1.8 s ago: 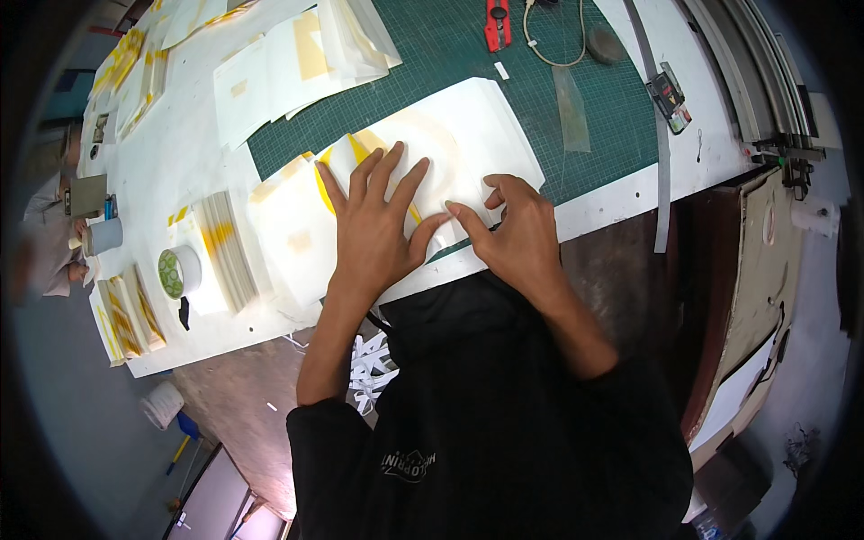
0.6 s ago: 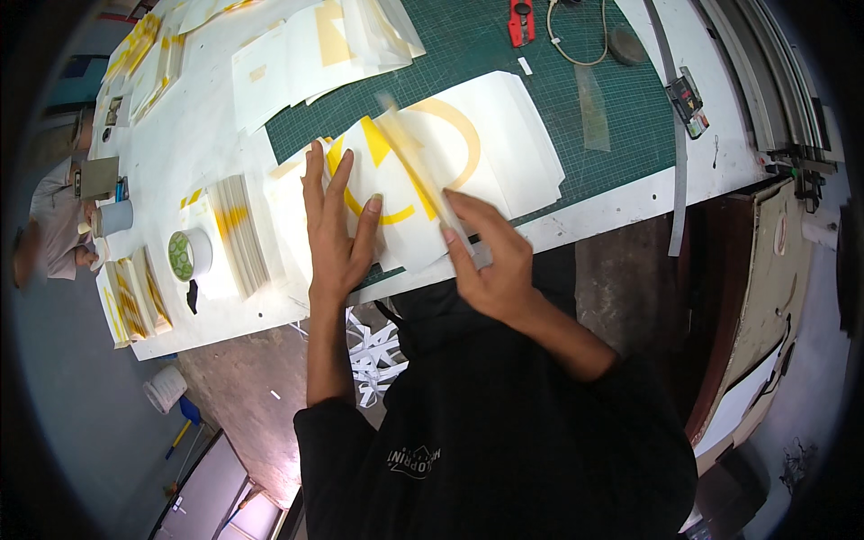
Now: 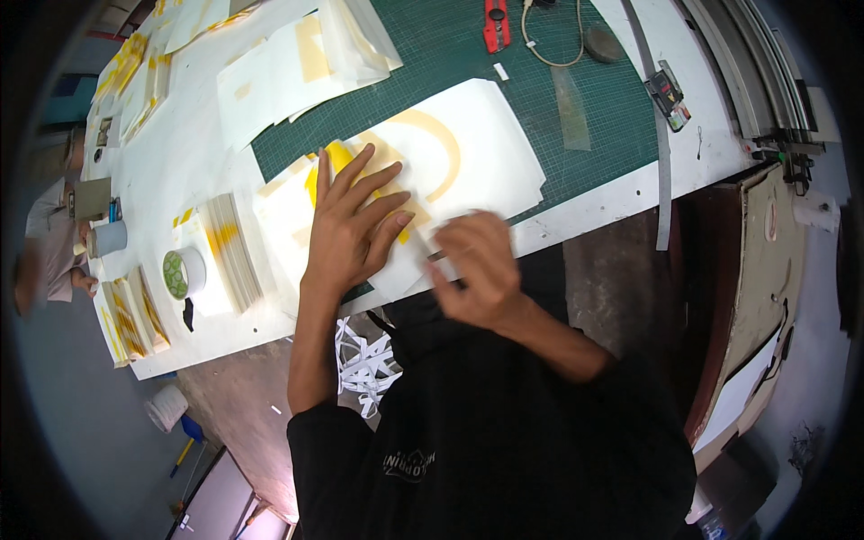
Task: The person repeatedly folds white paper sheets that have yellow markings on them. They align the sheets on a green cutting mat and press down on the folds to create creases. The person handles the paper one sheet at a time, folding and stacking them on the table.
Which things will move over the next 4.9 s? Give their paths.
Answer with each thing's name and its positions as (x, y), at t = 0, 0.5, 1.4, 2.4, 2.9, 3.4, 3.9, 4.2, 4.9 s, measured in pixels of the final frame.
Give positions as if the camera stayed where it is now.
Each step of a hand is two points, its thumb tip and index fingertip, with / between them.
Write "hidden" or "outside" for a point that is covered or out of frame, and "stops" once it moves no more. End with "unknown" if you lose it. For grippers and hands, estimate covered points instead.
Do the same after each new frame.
white paper sheet with yellow markings: (445, 159) (445, 160) (445, 160) (433, 173) stops
left hand: (406, 215)/(403, 201) (401, 209)/(405, 195) (403, 209)/(406, 196) (407, 211)/(417, 188) (440, 217)/(419, 169) (449, 218)/(418, 166) (451, 222)/(416, 163) (453, 221)/(417, 161) (455, 231)/(418, 158)
right hand: (428, 263)/(435, 243) (497, 203)/(527, 178) (525, 181)/(531, 184) (480, 205)/(483, 190) (464, 218)/(482, 189) (477, 220)/(484, 188) (479, 218)/(483, 187) (482, 220)/(483, 186) (489, 219)/(483, 180)

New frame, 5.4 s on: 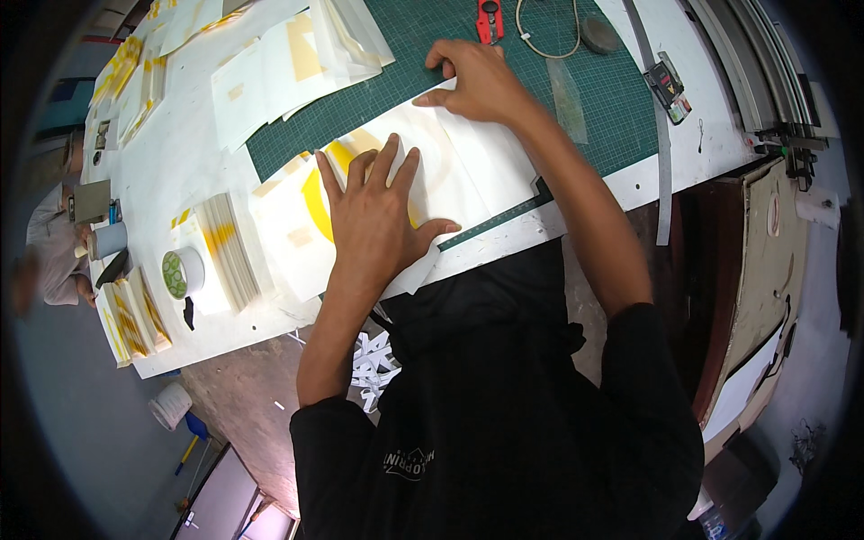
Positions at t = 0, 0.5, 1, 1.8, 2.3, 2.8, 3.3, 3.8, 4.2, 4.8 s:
white paper sheet with yellow markings: (429, 173) (428, 169) (429, 167) (372, 221) stops
white paper sheet with yellow markings: (497, 155) (497, 155) (497, 155) (497, 155) (448, 153) (447, 152) (442, 154) (421, 162) stops
right hand: (419, 106)/(432, 69) (480, 197)/(472, 146) (459, 221)/(485, 205) (474, 210)/(496, 190) (487, 204)/(505, 188) (501, 190)/(513, 188) (492, 205)/(486, 172) (451, 240)/(446, 211) (469, 203)/(482, 179) (477, 212)/(482, 179)

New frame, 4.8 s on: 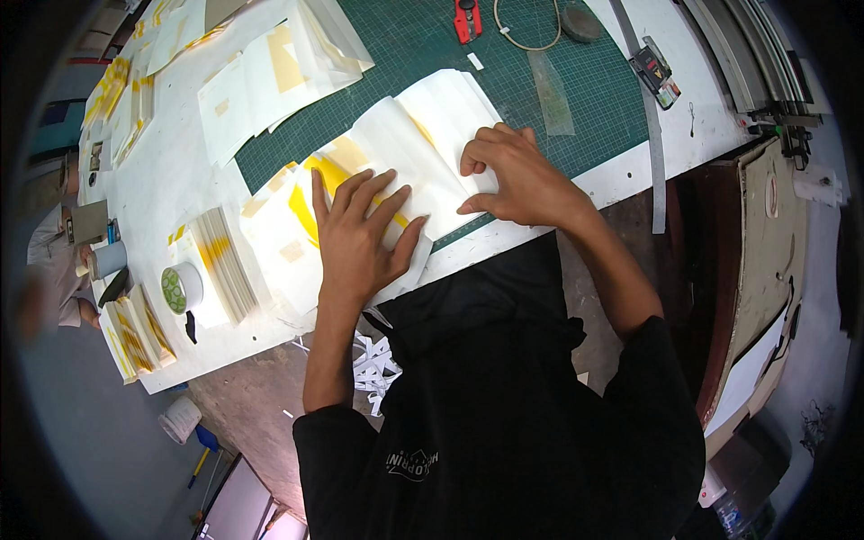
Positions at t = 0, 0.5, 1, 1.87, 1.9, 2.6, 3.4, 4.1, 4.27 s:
white paper sheet with yellow markings: (412, 167) (412, 167) (414, 168) (411, 168) (412, 167) (415, 166) (364, 208) (350, 220) (353, 220)
left hand: (416, 220)/(404, 193) (427, 223)/(405, 189) (428, 223)/(405, 185) (435, 223)/(406, 186) (436, 223)/(406, 186) (437, 223)/(407, 186) (337, 232)/(310, 180) (238, 295)/(240, 208) (289, 261)/(315, 188)
right hand: (467, 211)/(470, 177) (460, 212)/(468, 174) (465, 211)/(473, 173) (463, 196)/(468, 162) (456, 188)/(464, 152) (472, 203)/(475, 153) (421, 267)/(423, 267) (403, 292)/(408, 294) (402, 293)/(405, 294)

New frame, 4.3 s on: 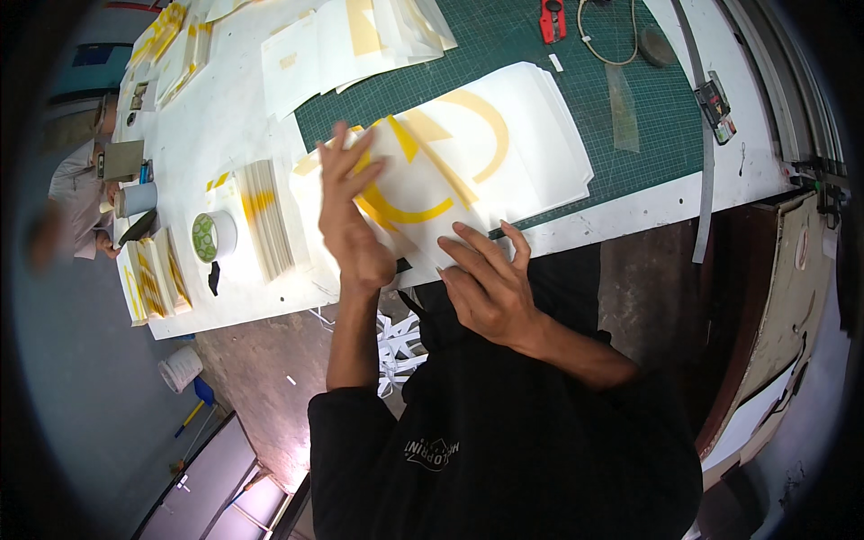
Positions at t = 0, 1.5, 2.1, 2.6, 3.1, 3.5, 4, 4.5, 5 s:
white paper sheet with yellow markings: (493, 144) (488, 147) (475, 153) stops
right hand: (448, 277)/(451, 278) (567, 181)/(580, 175) (508, 226)/(511, 220) (524, 224)/(545, 212) (524, 206)/(546, 189) (530, 209)/(547, 187) (527, 216)/(546, 189) (511, 245)/(530, 212) (507, 243)/(530, 209)

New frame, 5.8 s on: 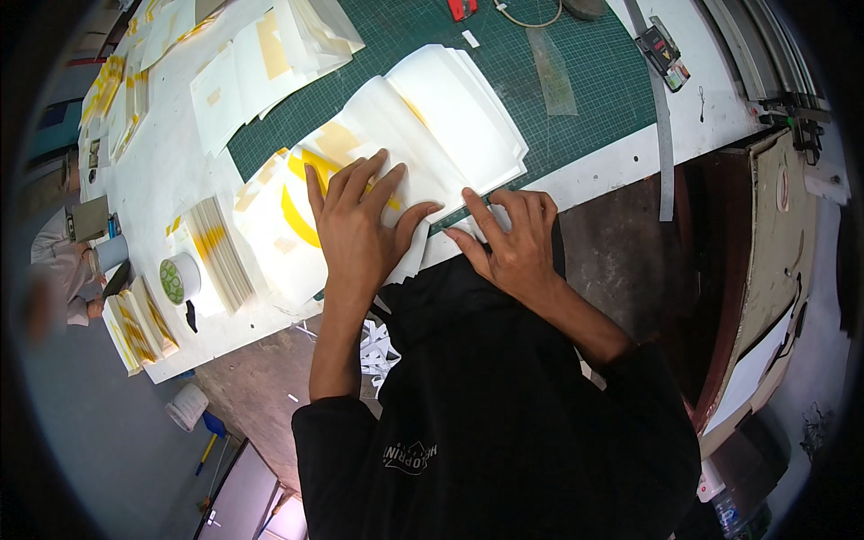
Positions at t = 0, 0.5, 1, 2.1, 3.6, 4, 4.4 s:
white paper sheet with yellow markings: (409, 150) (408, 150) (408, 150) (412, 152) (359, 215) stops
white paper sheet with yellow markings: (459, 111) (459, 111) (459, 111) (459, 111) (408, 143) (382, 160) (393, 157)
left hand: (430, 206)/(398, 171) (431, 207)/(399, 170) (431, 206)/(399, 168) (436, 207)/(404, 171) (389, 210)/(385, 174) (380, 228)/(389, 188) (419, 227)/(411, 180)
right hand: (451, 236)/(469, 195) (455, 234)/(474, 191) (467, 210)/(478, 189) (470, 190)/(484, 154) (450, 211)/(450, 180) (425, 241)/(447, 181) (459, 209)/(476, 171)

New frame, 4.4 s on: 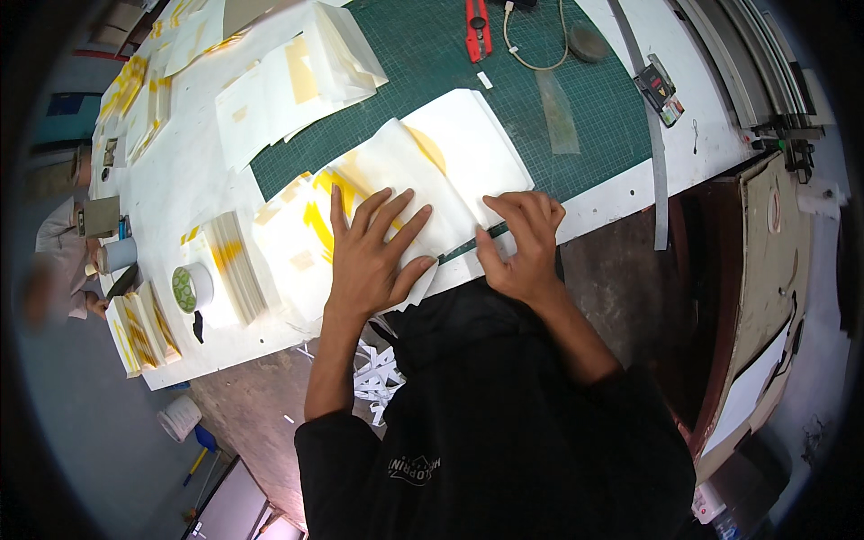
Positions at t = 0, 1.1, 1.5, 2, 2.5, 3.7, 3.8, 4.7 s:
right hand: (469, 239)/(486, 204) (467, 233)/(483, 207) (477, 230)/(487, 207) (482, 228)/(490, 206) (487, 224)/(492, 207) (483, 224)/(496, 201) (482, 224)/(495, 201) (482, 217)/(495, 189)

